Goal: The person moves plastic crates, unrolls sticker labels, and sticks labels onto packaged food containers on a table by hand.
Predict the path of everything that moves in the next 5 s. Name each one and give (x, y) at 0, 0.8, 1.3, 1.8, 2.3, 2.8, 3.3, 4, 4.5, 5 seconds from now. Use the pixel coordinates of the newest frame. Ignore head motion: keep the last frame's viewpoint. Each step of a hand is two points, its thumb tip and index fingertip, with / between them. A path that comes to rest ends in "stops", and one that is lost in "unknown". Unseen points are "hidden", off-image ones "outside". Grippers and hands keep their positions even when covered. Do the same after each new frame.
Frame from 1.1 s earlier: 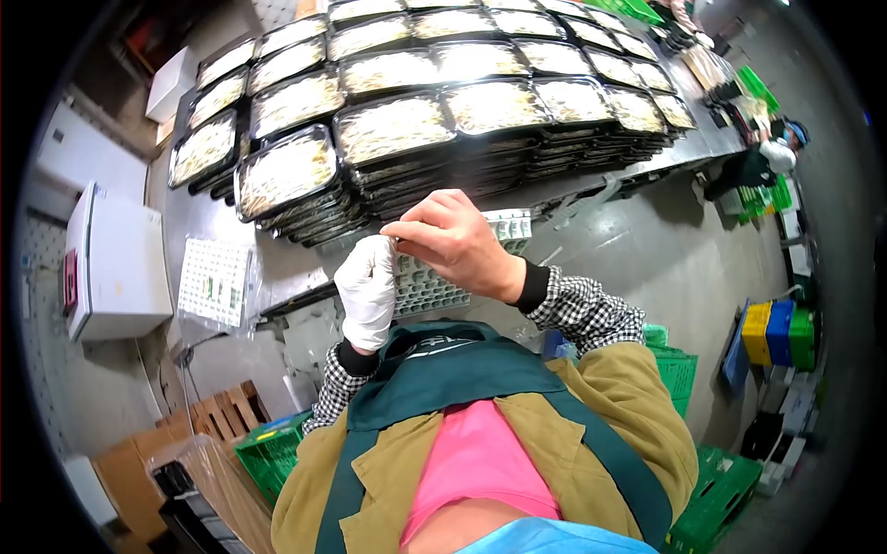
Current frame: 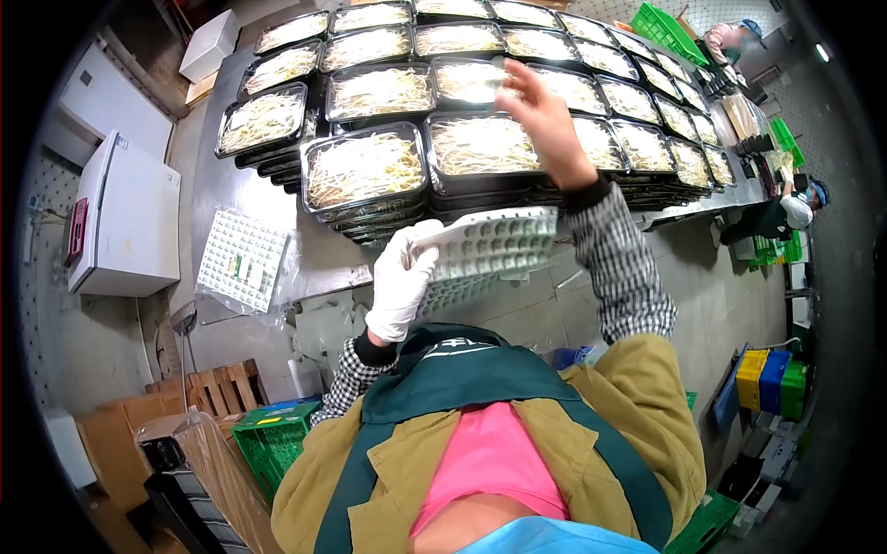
sheet of round green sticker labels: (478, 252) (390, 263) (353, 239) (329, 247) (340, 197) (268, 229) (250, 281) (263, 287) (245, 261) (224, 225)
left hand: (433, 251)/(432, 225) (313, 266)/(312, 251) (280, 262)/(288, 244) (248, 264)/(247, 249) (265, 218)/(272, 200) (218, 238)/(221, 230) (229, 267)/(238, 268) (226, 267)/(232, 280) (199, 252)/(206, 258) (178, 238)/(183, 238)
right hand: (495, 107)/(497, 84) (451, 35)/(461, 16) outside/(454, 3) (438, 10)/(454, 8) (439, 37)/(445, 33) (319, 156)/(326, 158) (271, 265)/(240, 249) (367, 132)/(379, 106) (368, 68)/(380, 61) (334, 53)/(339, 50)

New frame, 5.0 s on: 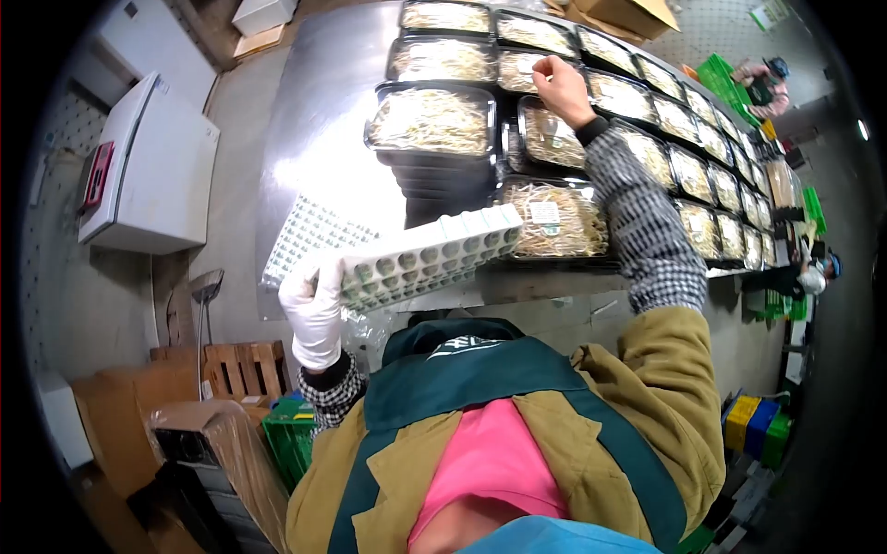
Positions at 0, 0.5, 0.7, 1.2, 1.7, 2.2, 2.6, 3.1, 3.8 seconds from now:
sheet of round green sticker labels: (423, 259) (401, 260) (420, 261) (389, 259) (363, 241) (346, 256) (355, 275) (338, 271) (349, 256)
left hand: (336, 259)/(341, 260) (328, 256)/(332, 252) (326, 258)/(332, 255) (302, 278)/(312, 285) (281, 277)/(291, 277) (275, 280)/(278, 281) (278, 278)/(287, 269) (257, 279)/(269, 275) (322, 208)/(298, 187)
right hand: (536, 78)/(536, 74) (451, 230)/(441, 205) (494, 145)/(488, 127) (536, 28)/(544, 19) (441, 19)/(451, 16) (418, 197)/(393, 167) (421, 206)/(399, 202) (446, 58)/(453, 37) (427, 126)/(434, 112)

